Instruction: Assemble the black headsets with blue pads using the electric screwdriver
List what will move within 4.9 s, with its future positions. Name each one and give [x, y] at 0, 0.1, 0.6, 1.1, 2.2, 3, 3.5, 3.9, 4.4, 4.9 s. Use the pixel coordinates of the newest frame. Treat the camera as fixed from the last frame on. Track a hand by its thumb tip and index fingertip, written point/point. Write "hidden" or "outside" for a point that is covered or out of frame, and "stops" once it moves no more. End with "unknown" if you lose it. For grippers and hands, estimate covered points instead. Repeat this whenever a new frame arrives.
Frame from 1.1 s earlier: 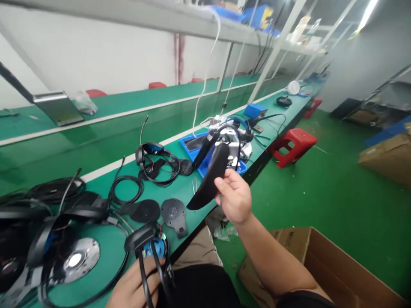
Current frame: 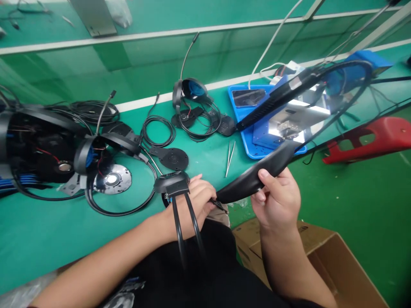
black headset with blue ear cups: [175, 192] [173, 192] [174, 189] [178, 190] [182, 190] [182, 194] [187, 191] [182, 189] [185, 188] [190, 189]
black and blue headband pad: [257, 177] [261, 178] [270, 173] [264, 184] [247, 259] [238, 278] [218, 273] [213, 263] [217, 266] [210, 265]
round ear cup cover plate: hidden hidden hidden hidden hidden [211, 234] [193, 213] [189, 204] [193, 206] [184, 203]
left hand: [210, 203]/[215, 205] [209, 201]/[216, 205] [214, 206]/[216, 201] [212, 205]/[213, 208] [218, 222]/[218, 221] [168, 212]/[172, 201] [180, 208]/[182, 211] [164, 214]/[172, 205] [166, 218]/[172, 200] [171, 221]/[179, 208]
right hand: [261, 171]/[268, 173] [263, 170]/[270, 174] [261, 173]/[275, 172] [268, 179]/[259, 177] [257, 233]/[242, 230] [214, 244]/[216, 247] [195, 240]/[210, 242] [190, 229]/[204, 231] [194, 228]/[205, 231] [187, 223]/[201, 227]

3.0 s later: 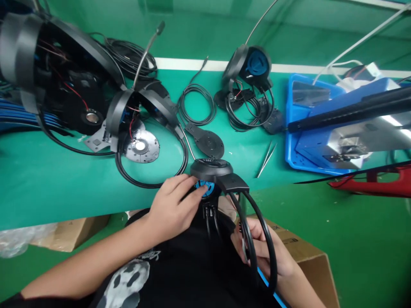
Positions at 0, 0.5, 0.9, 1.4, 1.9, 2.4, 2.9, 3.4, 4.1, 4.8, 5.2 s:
black headset with blue ear cups: [217, 184] [220, 181] [220, 179] [221, 179] [223, 180] [220, 179] [220, 171] [221, 173] stops
black and blue headband pad: [271, 288] [249, 276] [242, 264] [245, 267] [239, 264] [237, 267] [238, 269] [235, 268] [234, 266] [237, 266] [232, 267]
round ear cup cover plate: [245, 235] [227, 207] [221, 196] [225, 199] [215, 193] [210, 192] [208, 188] stops
left hand: [196, 198]/[206, 189] [209, 196]/[208, 199] [193, 199]/[206, 193] [192, 202]/[203, 187] [195, 207]/[205, 196] [183, 195]/[197, 183] [189, 186]/[198, 165] [188, 183]/[197, 170] [187, 186]/[198, 173] [191, 199]/[199, 182] [193, 199]/[205, 185]
right hand: [247, 247]/[240, 246] [227, 236]/[235, 239] [220, 222]/[228, 227] [223, 221]/[228, 226] [216, 214]/[226, 221] [213, 214]/[226, 218] [209, 207]/[220, 220] [211, 204]/[221, 214] [209, 199]/[213, 176] [209, 199]/[210, 185] [211, 197]/[211, 178]

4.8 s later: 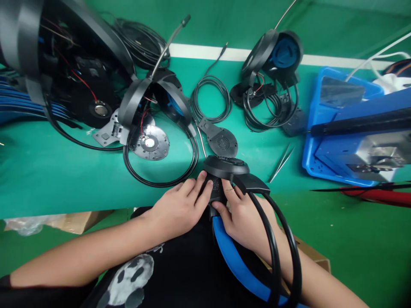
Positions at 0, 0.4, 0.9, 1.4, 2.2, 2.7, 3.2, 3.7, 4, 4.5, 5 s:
black headset with blue ear cups: [234, 177] [233, 178] [245, 177] [241, 188] [290, 225] [285, 198] [306, 186] [302, 193] [308, 202] [307, 199] [303, 200]
black and blue headband pad: [244, 274] [239, 275] [224, 266] [93, 224] [215, 184] [273, 125] [314, 232] [272, 213] [276, 227] [278, 223] [275, 223]
round ear cup cover plate: [216, 190] [215, 188] [225, 198] [230, 152] [302, 202] [275, 181] stops
left hand: [200, 201]/[208, 184] [201, 200]/[215, 188] [205, 214]/[225, 204] [238, 189]/[206, 115] [357, 206]/[336, 188] [311, 180]/[299, 169] [285, 174]/[292, 164] [309, 166]/[293, 166] [305, 169]/[291, 171] [306, 168]/[293, 172] [303, 169]/[293, 170]
right hand: [217, 202]/[219, 187] [220, 201]/[221, 180] [228, 175]/[218, 183] [250, 147]/[223, 128] [310, 212]/[288, 218] [290, 187]/[282, 202] [309, 177]/[289, 171] [321, 160]/[310, 155] [302, 142]/[288, 148] [306, 141]/[297, 148] [301, 139]/[300, 148]

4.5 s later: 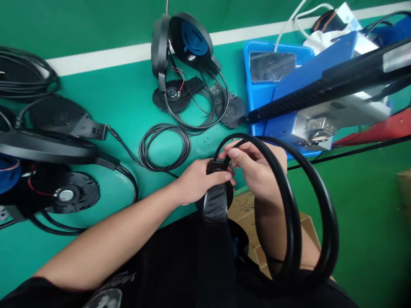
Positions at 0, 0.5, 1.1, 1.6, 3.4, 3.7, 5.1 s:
black headset with blue ear cups: [241, 214] [238, 216] [237, 217] [236, 218] [230, 215] [230, 208] [236, 195]
black and blue headband pad: [215, 252] [212, 254] [211, 255] [208, 257] [202, 240] [202, 236] [233, 238]
black electric screwdriver: [337, 84] [337, 84] [337, 84] [337, 84] hidden outside hidden
left hand: [238, 176]/[232, 178] [235, 178]/[233, 175] [235, 179]/[232, 178] [237, 177]/[232, 181] [236, 184]/[231, 174] [237, 180]/[230, 171] [234, 176]/[227, 167]
right hand: [227, 149]/[227, 154] [224, 146]/[230, 153] [225, 147]/[227, 156] [209, 150]/[215, 152] unknown

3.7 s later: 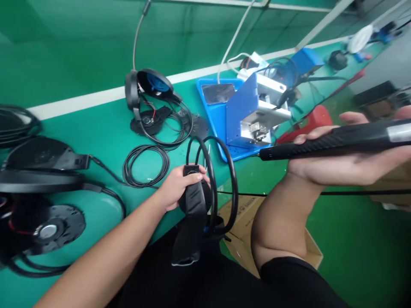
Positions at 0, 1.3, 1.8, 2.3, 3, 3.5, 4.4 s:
black headset with blue ear cups: [209, 201] [211, 189] [209, 188] [211, 191] [209, 198] [211, 196] [212, 189]
black and blue headband pad: [189, 231] [214, 224] [216, 222] [212, 217] [199, 213] [202, 210] [207, 217]
black electric screwdriver: [347, 139] hidden [225, 170] [300, 145] [368, 122] [382, 166] [236, 172]

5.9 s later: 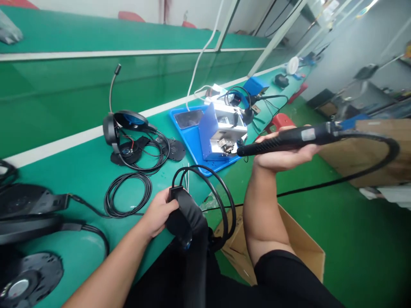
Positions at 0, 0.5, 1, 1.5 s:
black and blue headband pad: [198, 235] [184, 189] [191, 174] [190, 173]
black electric screwdriver: [289, 139] [274, 134] [243, 173] [226, 176]
right hand: [319, 150]/[305, 129] [306, 144]/[285, 122] [260, 175]/[237, 159] [246, 180]/[221, 164]

